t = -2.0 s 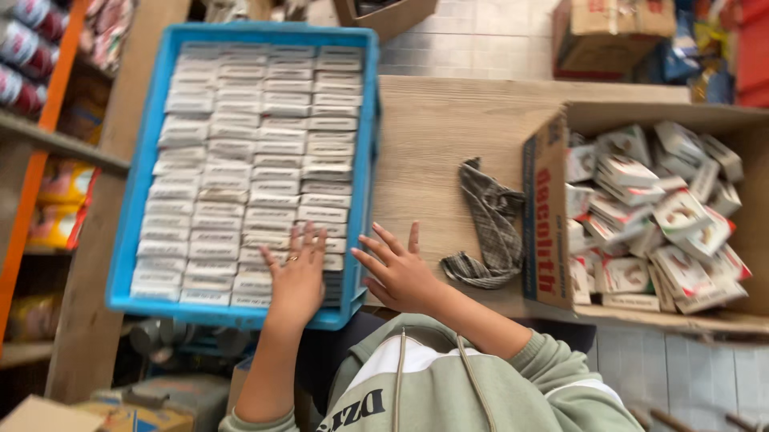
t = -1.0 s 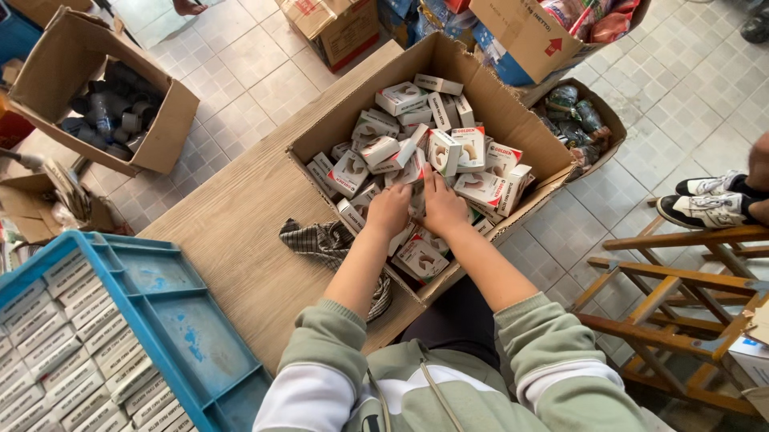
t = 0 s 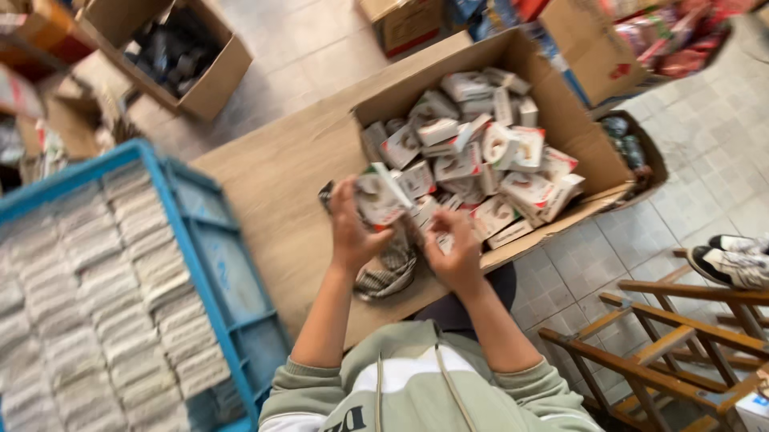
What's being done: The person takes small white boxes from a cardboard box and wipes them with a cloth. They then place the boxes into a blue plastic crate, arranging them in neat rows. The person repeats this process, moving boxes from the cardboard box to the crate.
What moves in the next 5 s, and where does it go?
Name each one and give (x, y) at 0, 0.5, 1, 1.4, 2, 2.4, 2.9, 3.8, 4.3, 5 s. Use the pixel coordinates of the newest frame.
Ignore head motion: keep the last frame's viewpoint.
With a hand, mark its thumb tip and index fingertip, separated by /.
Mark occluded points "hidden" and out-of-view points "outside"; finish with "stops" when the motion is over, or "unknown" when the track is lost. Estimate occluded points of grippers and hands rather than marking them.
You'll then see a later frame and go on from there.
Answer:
checkered cloth: (387, 266) (365, 229) (355, 232) (355, 232) (352, 234) (351, 233) (350, 232) (346, 232) stops
small white box: (381, 197) (333, 297) (334, 300) (335, 296) (337, 289) stops
left hand: (389, 229)/(354, 176) (340, 324)/(311, 287) (345, 321)/(317, 283) (344, 319)/(318, 283) (343, 319)/(319, 282) (342, 320)/(318, 281) (339, 318)/(315, 282) (344, 309)/(318, 266) stops
right hand: (431, 233)/(435, 210) (377, 290)/(364, 290) (337, 323)/(326, 285) (336, 324)/(321, 295) (351, 331)/(328, 313) (352, 334)/(331, 312) (349, 330)/(329, 308) (362, 285)/(340, 282) (352, 314)/(324, 292) (343, 305)/(326, 285)

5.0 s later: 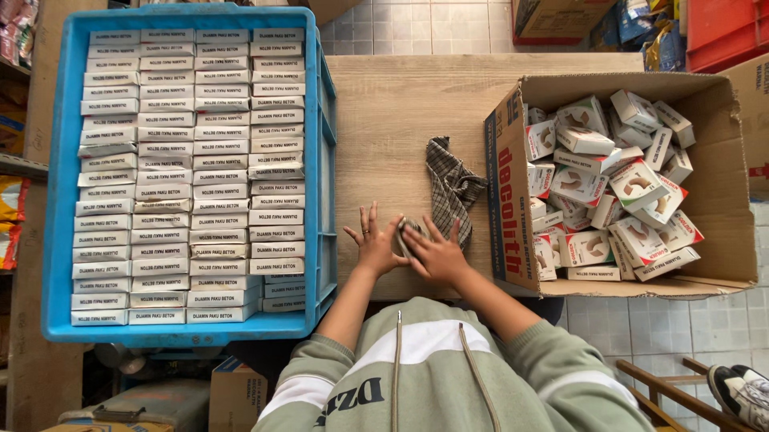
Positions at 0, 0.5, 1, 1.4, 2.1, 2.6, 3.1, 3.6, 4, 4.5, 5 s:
right hand: (410, 260)/(401, 234) (451, 268)/(436, 257) (406, 256)/(413, 222) (409, 263)/(403, 233) (412, 278)/(399, 255) (417, 270)/(408, 249) (418, 271)/(408, 245) (416, 272)/(403, 249) (417, 279)/(397, 255) (439, 261)/(417, 240) (398, 257)/(392, 220)

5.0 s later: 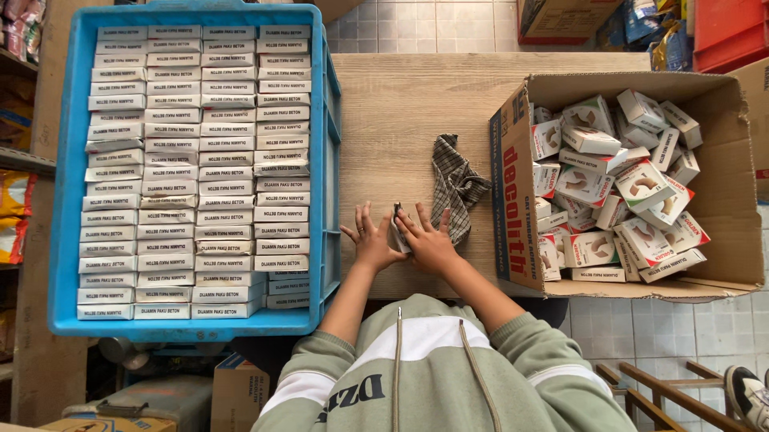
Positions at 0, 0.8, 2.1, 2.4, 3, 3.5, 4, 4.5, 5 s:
small white box: (398, 230) (397, 234) (416, 227) (411, 232) (334, 259) (264, 278) (276, 274) (294, 273) (278, 278)
left hand: (407, 259)/(392, 214) (401, 250)/(395, 213) (404, 251)/(402, 207) (415, 258)/(398, 214) (333, 282)/(300, 258) (256, 289)/(251, 279) (273, 290)/(256, 274) (287, 289)/(289, 227) (380, 255)/(391, 188)
right hand: (401, 255)/(396, 218) (422, 262)/(394, 232) (421, 282)/(398, 241) (448, 275)/(435, 241) (363, 275)/(360, 250) (288, 274)/(291, 277) (298, 286)/(296, 275) (337, 281)/(331, 268) (429, 270)/(423, 259)

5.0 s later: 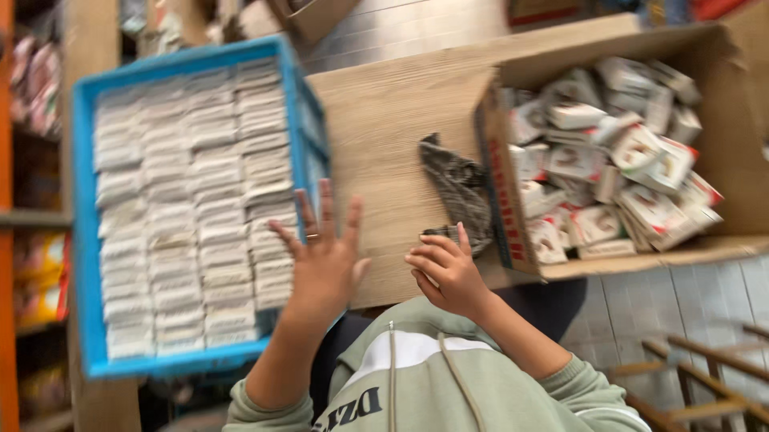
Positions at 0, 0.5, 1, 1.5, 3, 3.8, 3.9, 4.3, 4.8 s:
checkered cloth: (460, 192) (460, 192) (460, 192) (460, 192) (445, 189) stops
small white box: (637, 149) (637, 149) (648, 170) (634, 197) (403, 250) stops
left hand: (364, 264)/(359, 198) (573, 231)/(615, 186) (631, 199)/(654, 154) (620, 227)/(643, 185) (403, 275)/(389, 231) stops
right hand: (414, 271)/(406, 261) (656, 223)/(721, 202) (653, 209)/(712, 176) (645, 228)/(665, 207) (402, 280)/(398, 243) (416, 284)/(400, 261) (411, 271)/(397, 243) (419, 279)/(400, 258) (417, 278)/(398, 258)

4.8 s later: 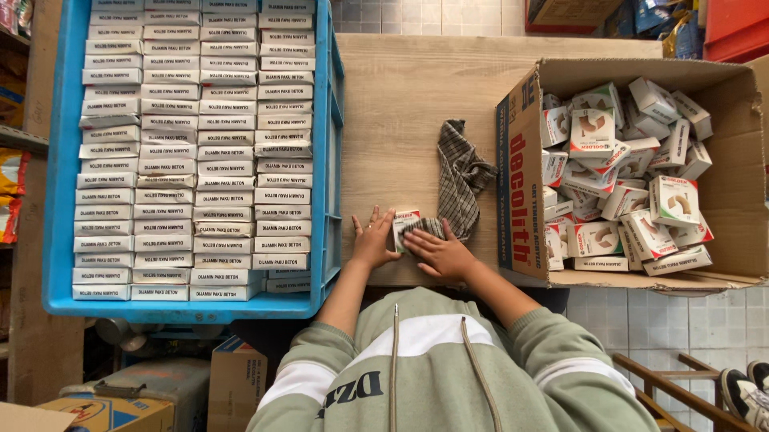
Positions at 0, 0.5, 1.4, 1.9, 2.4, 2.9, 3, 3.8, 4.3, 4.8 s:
left hand: (399, 258)/(394, 209) (398, 257)/(394, 209) (408, 258)/(411, 201) (420, 253)/(418, 201) (422, 250)/(416, 201) (422, 250)/(414, 200) (417, 249)/(416, 198) (407, 252)/(400, 203) (401, 251)/(394, 200) (399, 249)/(396, 203)
right hand: (417, 265)/(402, 241) (407, 250)/(404, 218) (464, 250)/(444, 232) (434, 247)/(414, 213) (416, 249)/(415, 208) (432, 250)/(413, 208) (427, 250)/(409, 226) (420, 245)/(407, 211) (405, 245)/(391, 222) (413, 255)/(391, 234)

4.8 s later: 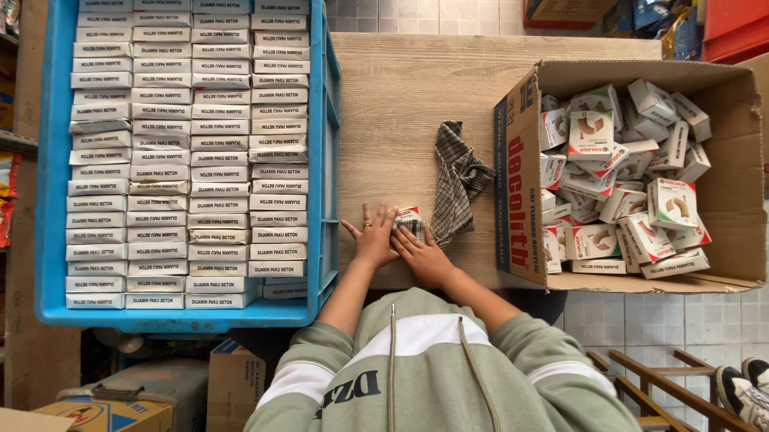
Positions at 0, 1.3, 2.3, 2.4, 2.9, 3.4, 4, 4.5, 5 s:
right hand: (411, 260)/(390, 239) (413, 239)/(395, 216) (406, 242)/(401, 211) (407, 239)/(400, 204) (400, 246)/(392, 210) (405, 245)/(390, 213) (431, 259)/(412, 236) (415, 266)/(392, 247) (419, 265)/(396, 235)

